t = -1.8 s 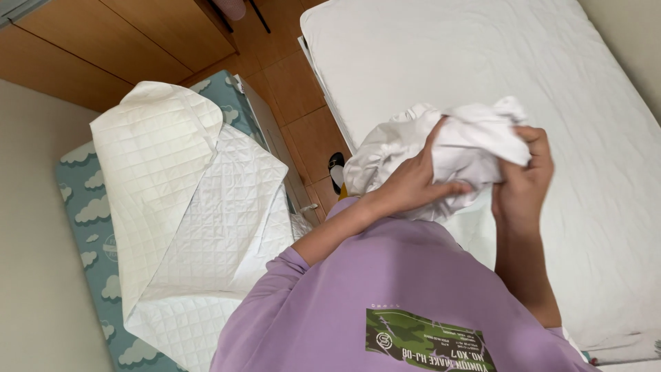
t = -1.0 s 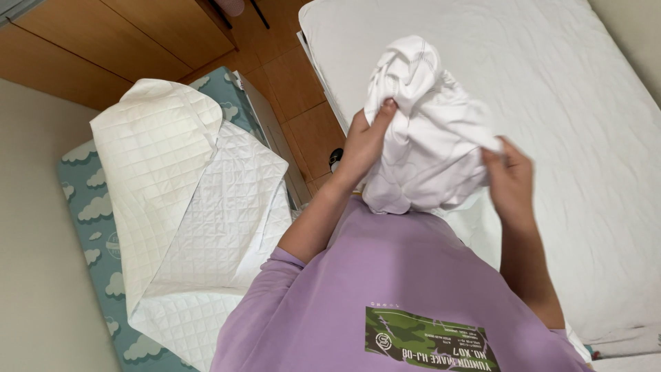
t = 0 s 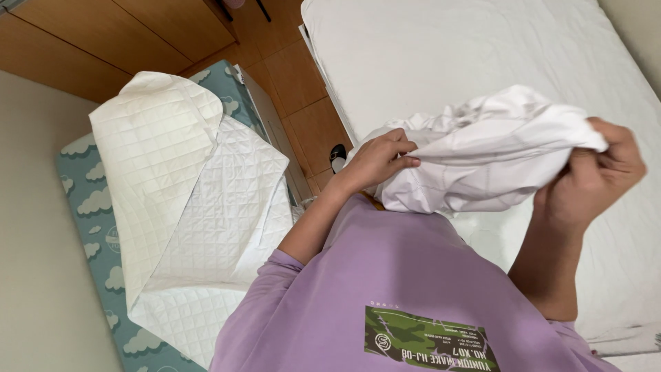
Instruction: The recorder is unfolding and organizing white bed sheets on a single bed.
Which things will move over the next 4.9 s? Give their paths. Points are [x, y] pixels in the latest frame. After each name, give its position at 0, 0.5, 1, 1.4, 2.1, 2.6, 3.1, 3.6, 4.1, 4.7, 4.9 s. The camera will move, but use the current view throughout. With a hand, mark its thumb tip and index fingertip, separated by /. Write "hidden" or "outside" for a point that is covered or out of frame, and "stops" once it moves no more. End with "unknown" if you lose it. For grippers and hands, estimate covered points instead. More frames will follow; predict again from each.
white fitted bed sheet: [475, 152] [414, 139] [456, 140] [432, 134] [451, 120] [434, 128] [469, 131] [451, 138] [421, 130] [436, 137] [437, 133]
left hand: [420, 166]/[415, 158] [443, 164]/[445, 151] [429, 165]/[428, 150] [422, 133]/[424, 136] [396, 112]/[403, 85] [410, 88]/[405, 65] [419, 85]/[391, 35] [421, 101]/[435, 90] [332, 49]/[336, 40] [425, 66]/[428, 84] [408, 54]/[406, 71]
right hand: [574, 137]/[569, 130] [432, 173]/[432, 148] [509, 131]/[509, 115] [428, 164]/[481, 99] [504, 110]/[573, 65] [462, 130]/[458, 129] [561, 106]/[561, 110] [503, 130]/[515, 96] [507, 132]/[497, 126] [464, 151]/[480, 158] [488, 129]/[480, 122]

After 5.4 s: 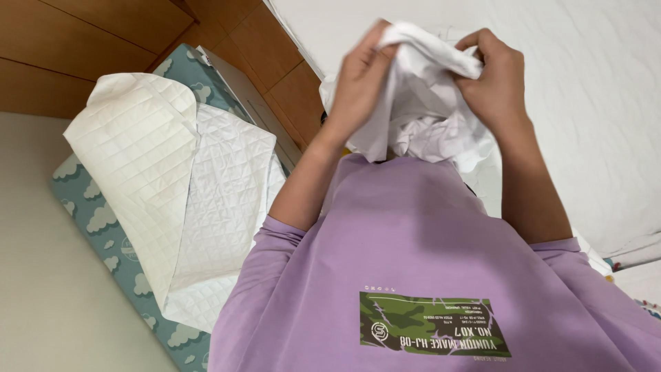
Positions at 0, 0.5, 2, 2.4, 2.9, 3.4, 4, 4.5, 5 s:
white fitted bed sheet: [421, 98] [408, 103] [408, 116] [422, 105] [410, 103] [408, 97] [368, 108] [390, 113] [376, 125]
left hand: [392, 54]/[405, 40] [409, 81]/[376, 15] [383, 94]/[368, 66] [417, 117]/[414, 93] [300, 65]/[318, 69] [255, 63]/[276, 60] [306, 59]/[329, 45] [388, 98]/[365, 61] [300, 78]/[314, 88]
right hand: [456, 74]/[463, 52] [451, 82]/[438, 78] [457, 83]/[428, 78] [496, 60]/[457, 59] [519, 48]/[511, 57] [572, 40]/[562, 61] [387, 103]/[389, 81] [429, 77]/[426, 82] [415, 129]/[418, 126]

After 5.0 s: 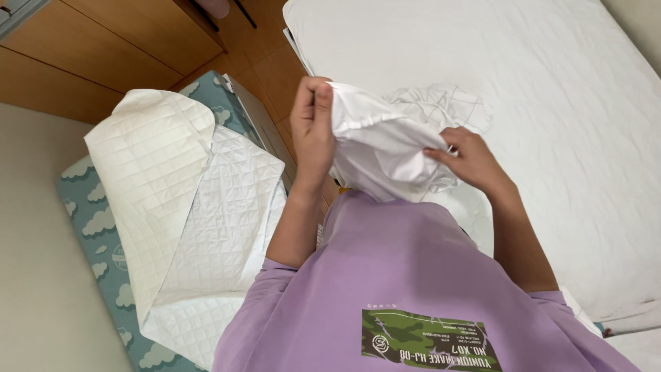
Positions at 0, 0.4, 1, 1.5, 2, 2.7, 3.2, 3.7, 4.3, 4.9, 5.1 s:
white fitted bed sheet: [393, 143] [423, 126] [431, 106] [426, 129] [472, 122] [466, 125] [416, 130] [447, 115] [477, 114] [426, 96] [447, 104]
left hand: [331, 88]/[341, 99] [400, 126]/[385, 105] [390, 103]/[392, 96] [435, 161]/[419, 86] [395, 123]/[388, 107] [397, 128]/[398, 104] [438, 106]/[437, 90] [414, 102]/[420, 94] [448, 165]/[446, 103] [422, 92]/[423, 74] [446, 164]/[438, 99]
right hand: [426, 152]/[429, 150] [479, 102]/[476, 99] [485, 113]/[510, 64] [483, 125]/[470, 112] outside/[645, 33] [547, 86]/[542, 77] [424, 123]/[443, 81] [479, 98]/[492, 59] [481, 95]/[508, 53] [431, 138]/[424, 125] [475, 121]/[465, 108]

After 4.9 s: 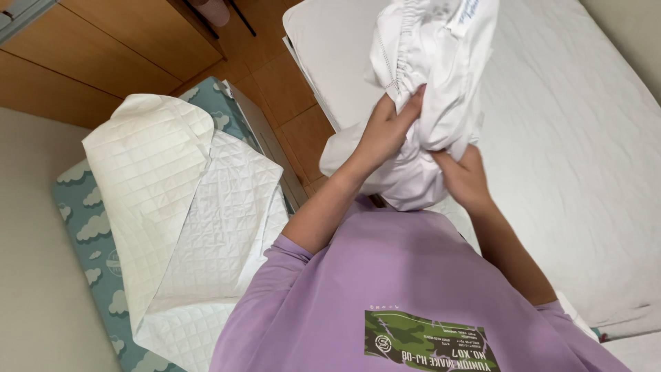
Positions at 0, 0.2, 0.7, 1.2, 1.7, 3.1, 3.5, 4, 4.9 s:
white fitted bed sheet: [429, 109] [449, 117] [419, 123] [435, 139] [416, 135] [423, 131] [423, 137] [394, 145] [466, 150]
left hand: [425, 104]/[426, 88] [445, 174]/[440, 112] [423, 103]/[429, 95] [440, 197]/[436, 134] [408, 122]/[409, 106] [421, 158]/[412, 127] [436, 190]/[420, 135] [375, 118]/[383, 101] [387, 130]/[375, 130]
right hand: [431, 149]/[425, 137] [474, 135]/[465, 123] [404, 167]/[420, 131] [473, 130]/[469, 115] [402, 179]/[420, 133] [460, 144]/[456, 130] [462, 144]/[459, 128] [424, 170]/[427, 145] [585, 112]/[604, 90]

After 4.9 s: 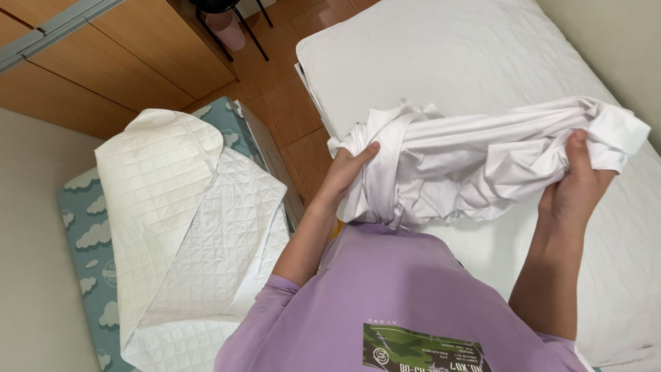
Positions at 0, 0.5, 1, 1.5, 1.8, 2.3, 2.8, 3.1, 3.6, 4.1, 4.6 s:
white fitted bed sheet: [460, 165] [425, 164] [396, 161] [386, 160] stops
left hand: [383, 146]/[372, 146] [423, 187]/[429, 167] [342, 127]/[354, 116] [428, 198]/[428, 148] [407, 160]/[407, 165] [407, 156]/[405, 168] [407, 156]/[405, 169] [407, 157]/[405, 170] [403, 154]/[400, 169] stops
right hand: [569, 132]/[585, 112] [472, 175]/[459, 134] [432, 197]/[436, 189] [442, 179]/[435, 172] [427, 198]/[425, 179] [425, 199]/[425, 185] [425, 199]/[424, 184] [425, 199]/[424, 185] stops

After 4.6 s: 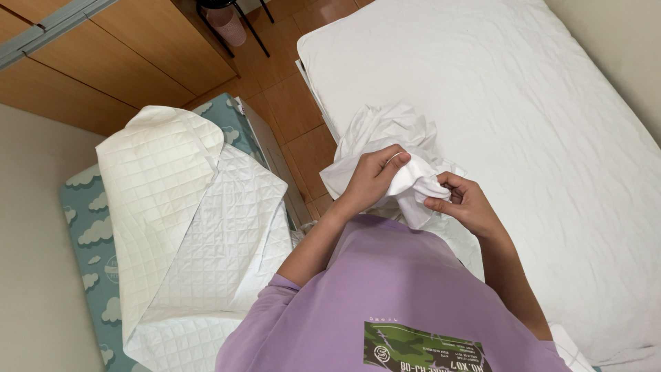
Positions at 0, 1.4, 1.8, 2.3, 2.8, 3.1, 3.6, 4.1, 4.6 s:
left hand: [408, 155]/[405, 169] [439, 212]/[441, 155] [397, 155]/[399, 165] [325, 120]/[347, 125] [434, 187]/[431, 177] [421, 174]/[424, 162] [395, 156]/[402, 148] [411, 173]/[392, 128] [443, 209]/[432, 183]
right hand: [425, 203]/[427, 190] [424, 181]/[422, 182] [411, 187]/[412, 186] [458, 167]/[447, 159] [429, 175]/[427, 166] [423, 166]/[432, 153] [429, 173]/[425, 158] [457, 179]/[443, 165] [440, 184]/[431, 180]

